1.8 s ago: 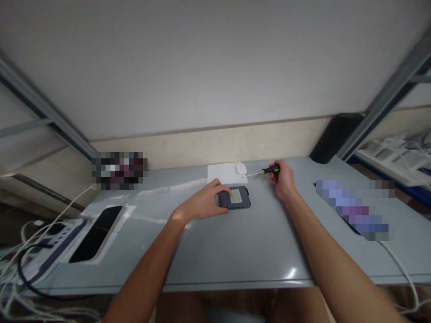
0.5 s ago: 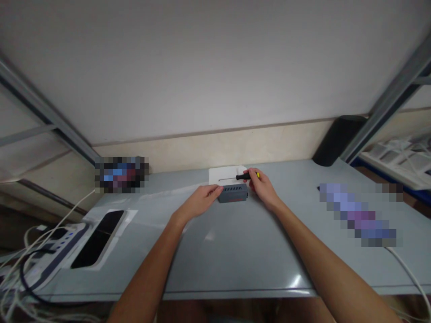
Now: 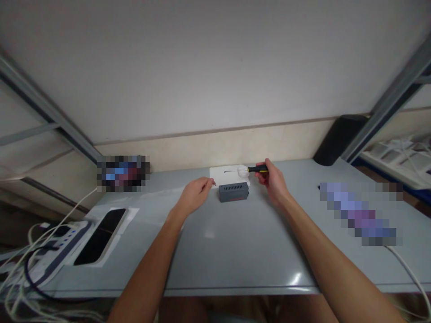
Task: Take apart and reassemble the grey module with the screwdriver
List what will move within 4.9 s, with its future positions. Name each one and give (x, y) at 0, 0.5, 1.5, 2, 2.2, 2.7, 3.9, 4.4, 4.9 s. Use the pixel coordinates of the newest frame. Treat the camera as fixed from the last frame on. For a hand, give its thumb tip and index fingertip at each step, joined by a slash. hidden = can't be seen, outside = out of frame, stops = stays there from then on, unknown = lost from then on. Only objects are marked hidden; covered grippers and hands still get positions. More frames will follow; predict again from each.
black and yellow screwdriver: (253, 169) (249, 174) (249, 176) (250, 175) (248, 173) (242, 177) (258, 166) (266, 170) (267, 171)
small black screw: (225, 172) (219, 182) hidden hidden hidden (216, 185) hidden hidden hidden
left hand: (213, 180)/(216, 186) (216, 181)/(220, 183) (218, 186)/(222, 188) (226, 194)/(220, 194) (226, 195)/(222, 192) (206, 176)/(210, 178) (237, 192)/(239, 186) stops
right hand: (266, 157)/(256, 166) (257, 161)/(251, 171) (256, 161)/(250, 172) (257, 161)/(252, 171) (256, 162)/(250, 170) (247, 169)/(243, 174) (271, 156)/(262, 164) (276, 159)/(271, 164) (276, 158)/(272, 165)

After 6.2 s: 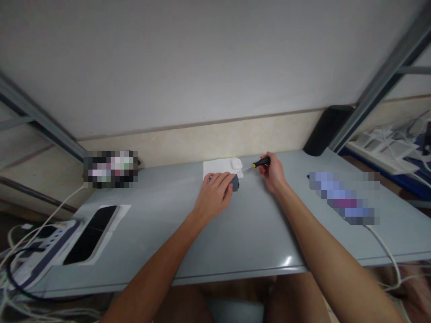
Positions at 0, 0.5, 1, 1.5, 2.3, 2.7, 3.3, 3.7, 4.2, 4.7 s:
black and yellow screwdriver: (259, 163) (262, 163) (261, 163) (263, 163) (260, 163) (262, 164) (266, 162) (267, 164) (269, 169) (247, 182)
left hand: (230, 185)/(237, 177) (228, 186)/(236, 177) (229, 187)/(238, 177) (230, 187)/(238, 178) (229, 187)/(237, 178) (230, 187)/(238, 177) (226, 187)/(230, 174) (220, 189)/(219, 180) (220, 183)/(221, 179) (218, 183)/(223, 182)
right hand: (267, 153)/(263, 157) (271, 154)/(266, 157) (272, 154)/(267, 157) (272, 151)/(267, 157) (268, 151)/(264, 157) (272, 150)/(268, 157) (276, 152)/(271, 158) (277, 149)/(273, 157) (278, 149)/(273, 160) (245, 169)/(249, 179)

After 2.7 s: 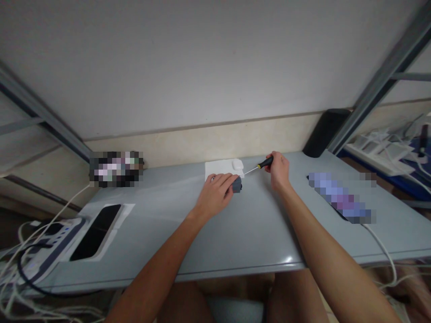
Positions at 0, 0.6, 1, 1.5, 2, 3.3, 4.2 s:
black and yellow screwdriver: (263, 164) (266, 163) (267, 165) (270, 169) (248, 182) (248, 172) (247, 170)
small black screw: hidden hidden hidden hidden (236, 198) (226, 183) hidden
left hand: (231, 187)/(239, 177) (228, 186)/(232, 174) (222, 189)/(221, 180) (222, 183)/(222, 179) (220, 183)/(225, 182) (227, 188)/(228, 188) (212, 176)/(213, 175)
right hand: (272, 151)/(268, 158) (276, 154)/(271, 158) (277, 150)/(273, 157) (278, 150)/(274, 161) (246, 169)/(250, 179) (259, 158)/(252, 166) (258, 156)/(252, 164)

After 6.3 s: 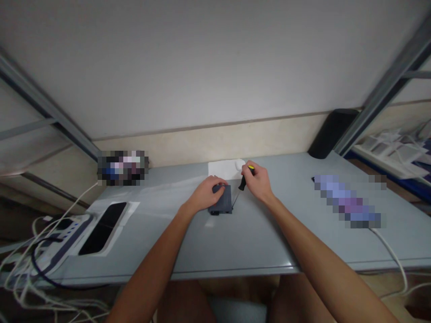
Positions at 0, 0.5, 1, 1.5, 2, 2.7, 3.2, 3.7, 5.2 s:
black and yellow screwdriver: (243, 183) (242, 184) (243, 183) (243, 184) (247, 179) (255, 166) (248, 169) (250, 168) (261, 177)
grey module with circuit board: (221, 201) (221, 201) (220, 202) (220, 202) (221, 201) (232, 195) stops
small black screw: hidden hidden hidden hidden (235, 204) (233, 177) (226, 181) (223, 181) hidden
left hand: (223, 188)/(228, 187) (223, 188)/(228, 187) (223, 188)/(229, 187) (223, 188)/(229, 187) (220, 187)/(230, 182) (221, 184)/(223, 186) (226, 183)/(228, 183) (223, 182)/(224, 183) (240, 206)/(242, 185)
right hand: (244, 166)/(245, 175) (243, 168)/(243, 176) (244, 167)/(243, 175) (243, 167)/(243, 176) (250, 163)/(249, 171) (265, 154)/(261, 161) (258, 156)/(253, 164) (260, 157)/(255, 164) (263, 160)/(266, 169)

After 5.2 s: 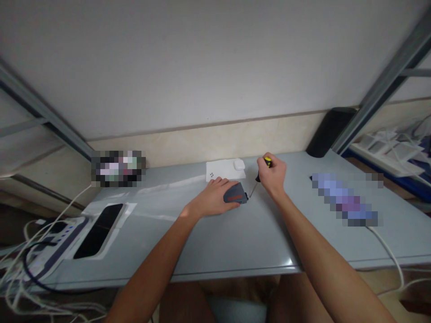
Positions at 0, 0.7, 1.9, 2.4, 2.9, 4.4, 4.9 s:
black and yellow screwdriver: (259, 176) (263, 169) (234, 181) (242, 178) (251, 173) (239, 171) (232, 172)
grey module with circuit board: (234, 194) (238, 191) (229, 191) (224, 192) (225, 191) stops
left hand: (239, 206)/(241, 185) (243, 203)/(242, 178) (231, 210)/(236, 182) (226, 208)/(234, 181) (223, 207)/(231, 182) (231, 197)/(232, 186) (232, 197)/(232, 186)
right hand: (261, 159)/(265, 168) (271, 152)/(270, 164) (237, 167)/(239, 175) (245, 163)/(247, 171) (257, 159)/(256, 167) (237, 166)/(238, 162) (229, 167)/(228, 164)

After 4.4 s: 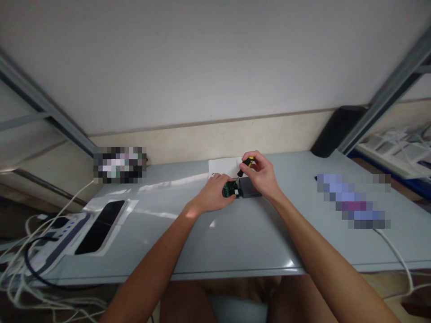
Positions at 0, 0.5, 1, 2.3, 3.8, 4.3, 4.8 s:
right hand: (241, 164)/(242, 160) (232, 166)/(232, 162) (241, 163)/(238, 162) (244, 159)/(239, 154) (240, 161)/(244, 160) (240, 163)/(240, 159) (245, 162)/(243, 156)

